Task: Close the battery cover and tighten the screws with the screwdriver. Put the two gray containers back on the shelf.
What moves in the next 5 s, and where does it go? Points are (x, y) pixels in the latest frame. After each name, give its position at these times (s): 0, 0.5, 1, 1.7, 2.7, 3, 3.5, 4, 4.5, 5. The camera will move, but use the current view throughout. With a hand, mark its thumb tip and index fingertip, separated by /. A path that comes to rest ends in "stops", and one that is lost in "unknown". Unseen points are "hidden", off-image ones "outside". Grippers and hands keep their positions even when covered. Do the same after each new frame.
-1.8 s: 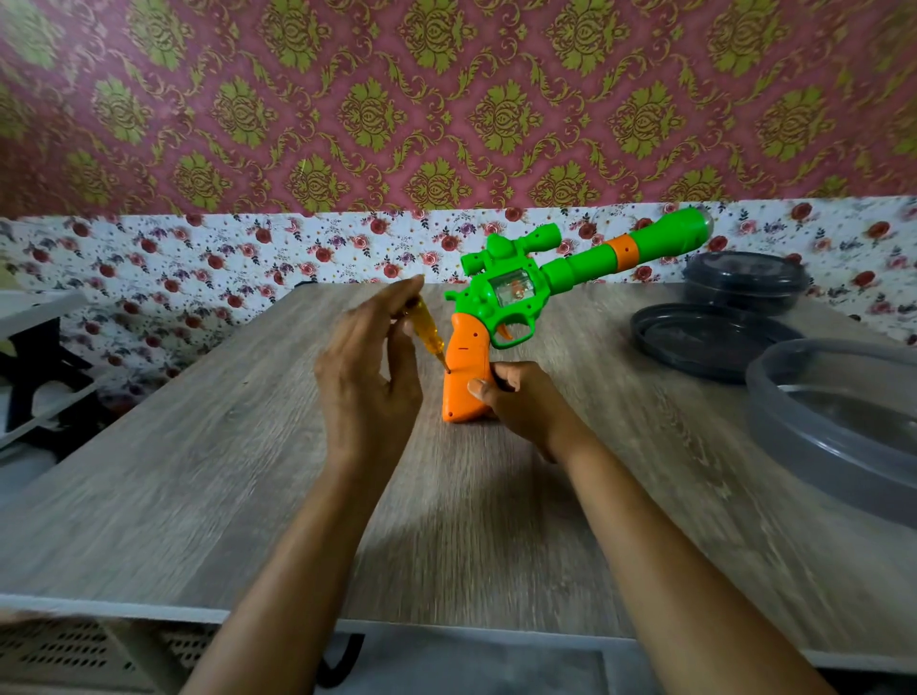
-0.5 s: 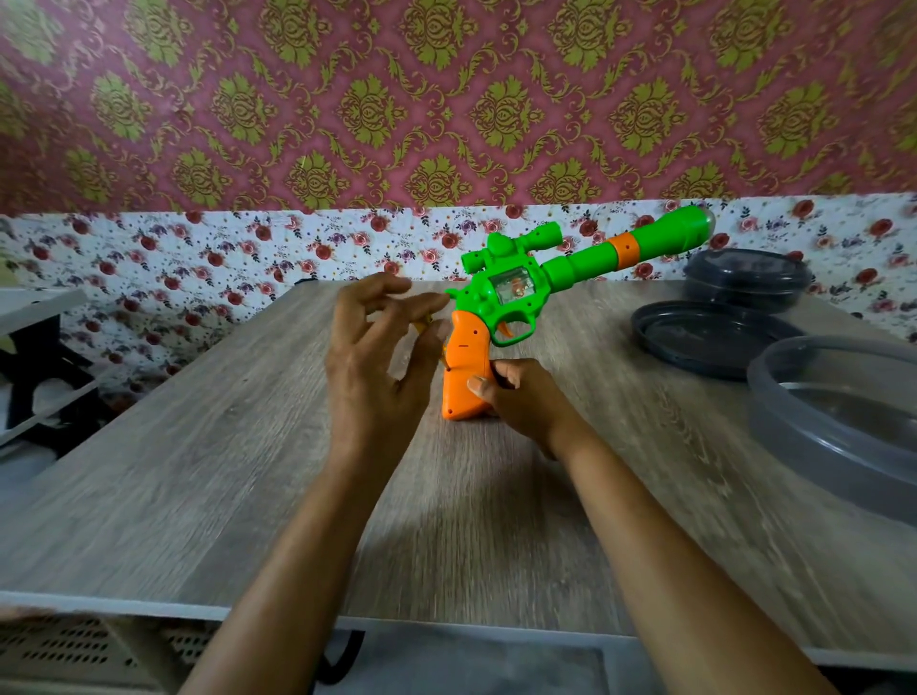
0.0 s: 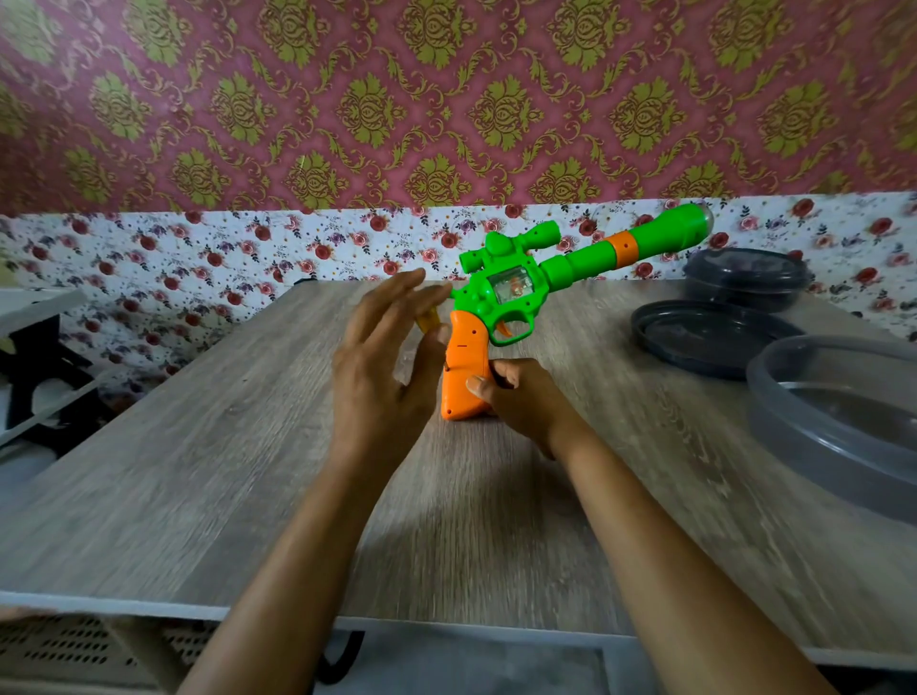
green and orange toy gun: (526, 281) (525, 279) (525, 280) (488, 288) (460, 345) (429, 342) (351, 341) stops
yellow-handled screwdriver: (430, 327) (436, 330) (436, 338) (388, 359) (396, 373) (376, 374) (293, 370) (486, 357) (683, 347) (602, 356)
large dark gray lid: (715, 338) (715, 338) (715, 338) (715, 338) (715, 338) (715, 338) (715, 338) (715, 338) (715, 338) (692, 326)
large translucent gray container: (841, 420) (841, 420) (841, 420) (841, 420) (841, 420) (841, 420) (841, 420) (841, 420) outside outside
left hand: (438, 320)/(442, 284) (445, 327)/(449, 269) (425, 321)/(428, 276) (424, 338)/(402, 334) (419, 373)/(400, 345) (402, 376)/(379, 363) (317, 371)/(295, 364) (503, 366)/(486, 378) (687, 345)/(681, 336) (669, 343)/(658, 345)
right hand: (469, 377)/(468, 383) (469, 376)/(470, 387) (468, 377)/(470, 385) (443, 398)/(437, 394) (466, 391)/(480, 345) (435, 378)/(427, 335) (357, 378)/(360, 336) (656, 350)/(651, 320) outside outside

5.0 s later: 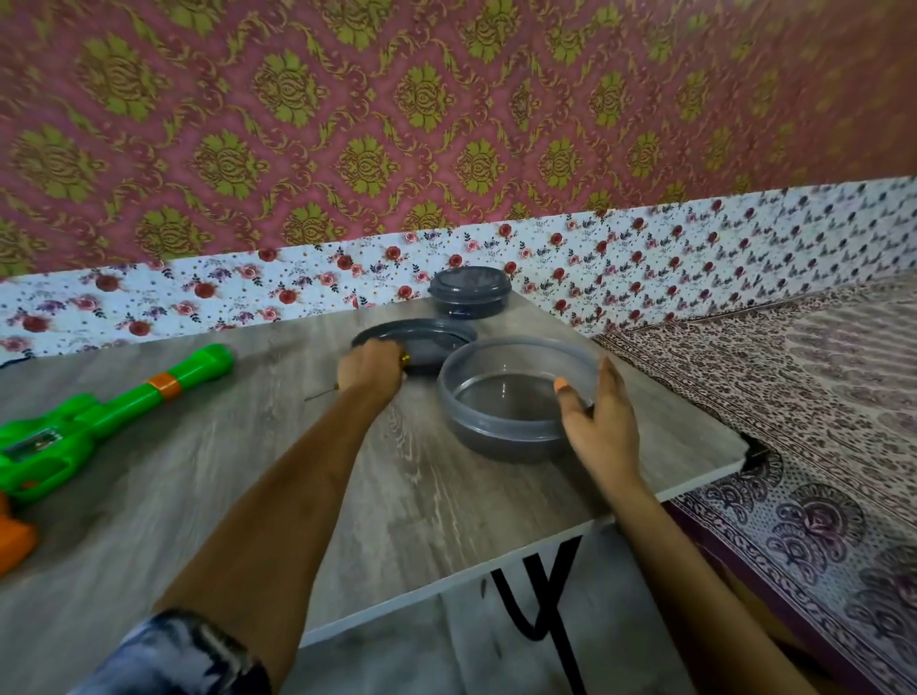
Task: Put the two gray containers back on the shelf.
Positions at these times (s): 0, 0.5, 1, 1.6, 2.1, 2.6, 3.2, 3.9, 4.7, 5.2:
yellow-handled screwdriver: (344, 385) (302, 329) (306, 421) (323, 426) (337, 430) (353, 360) (375, 360) (323, 434) (252, 372) (236, 340)
large dark gray lid: (415, 344) (376, 274) (431, 367) (449, 375) (449, 381) (449, 379) (449, 382) (426, 371) (332, 322) (327, 288)
large translucent gray container: (519, 397) (470, 401) (443, 438) (446, 443) (445, 442) (447, 447) (447, 446) (407, 434) (300, 325) (289, 273)
left hand: (394, 363)/(390, 365) (317, 242)/(309, 265) (349, 352)/(347, 373) (382, 353)/(369, 381) (386, 360)/(375, 375) (393, 356)/(368, 384) (420, 376)/(381, 393) (371, 366)/(363, 383) (280, 311)/(274, 329) (273, 287)/(270, 293)
right hand: (559, 380)/(605, 351) (513, 380)/(553, 347) (510, 350)/(532, 357) (505, 353)/(515, 367) (511, 367)/(514, 376) (507, 362)/(524, 373) (480, 373)/(513, 372) (444, 360)/(470, 369) (353, 293)/(369, 298) (376, 247)/(381, 258)

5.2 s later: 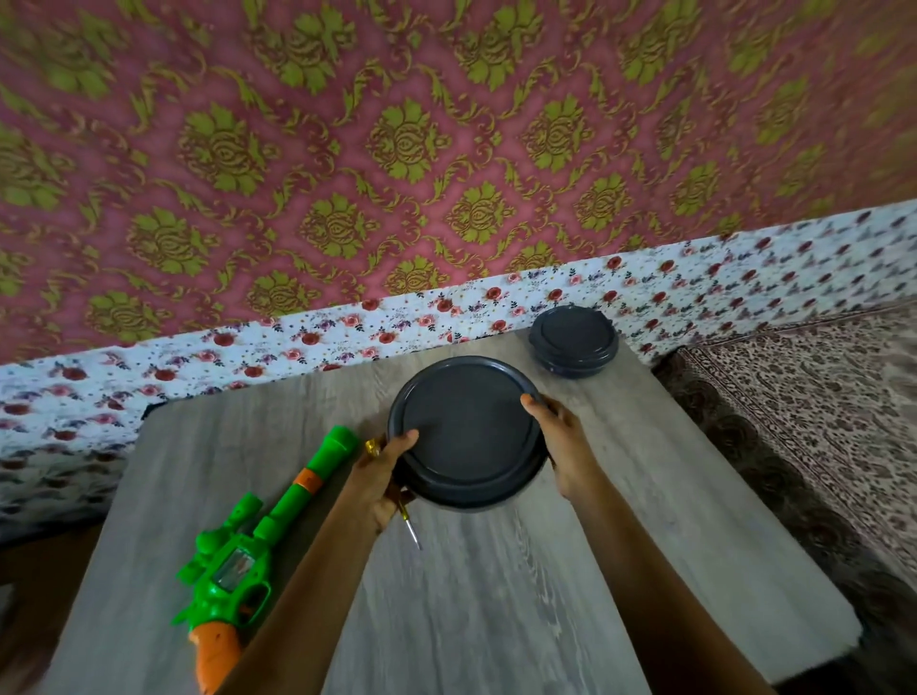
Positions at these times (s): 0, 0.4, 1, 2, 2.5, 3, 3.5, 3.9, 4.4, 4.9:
yellow-handled screwdriver: (398, 504) (435, 452) (435, 439) (48, 640) outside outside outside outside outside outside
large dark gray lid: (467, 427) (483, 386) (469, 380) (113, 492) outside outside outside outside outside outside
large translucent gray container: (467, 494) (487, 440) (477, 430) (141, 569) outside outside outside outside outside outside
small gray lidded container: (573, 341) (573, 341) (573, 338) (303, 403) (90, 488) outside outside outside outside outside
left hand: (421, 437)/(416, 439) (446, 395)/(441, 397) (438, 387)/(433, 389) (42, 541)/(35, 546) outside outside outside outside outside outside
right hand: (520, 398)/(521, 399) (594, 363)/(588, 379) (586, 343)/(607, 363) (317, 413)/(329, 425) (107, 495)/(130, 505) outside outside outside outside outside

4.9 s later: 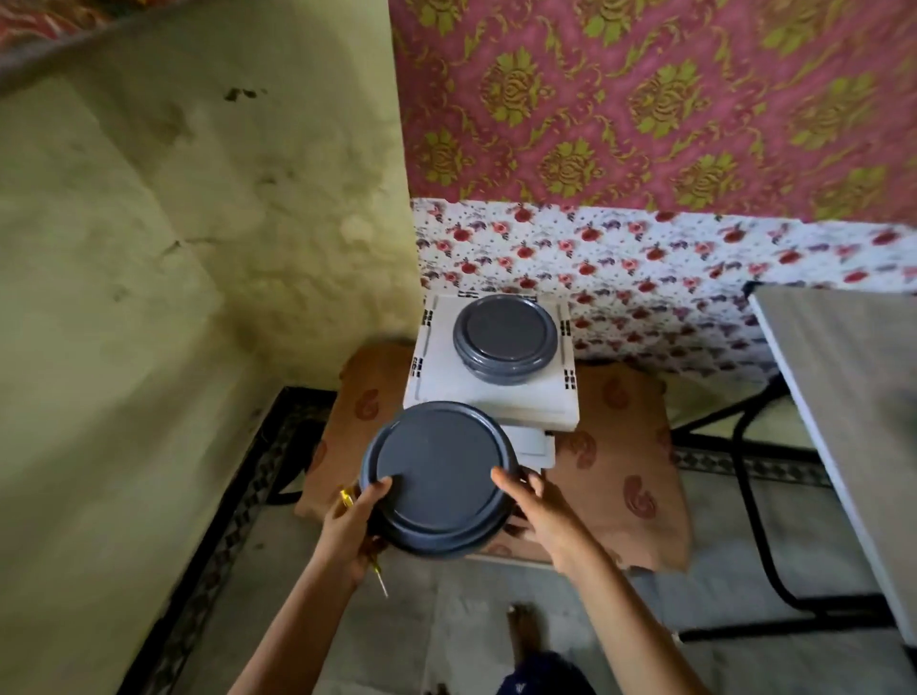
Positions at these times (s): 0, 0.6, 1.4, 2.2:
yellow-handled screwdriver: (367, 552) (439, 485) (430, 447) (437, 345)
large dark gray lid: (440, 473) (495, 456) (488, 431) (488, 431)
large translucent gray container: (441, 546) (495, 493) (488, 436) (488, 436)
left hand: (392, 482)/(387, 482) (443, 433)/(449, 448) (434, 423)/(430, 429) (432, 372)/(440, 345)
right hand: (490, 473)/(493, 474) (525, 455)/(532, 461) (529, 443)/(532, 438) (490, 372)/(506, 345)

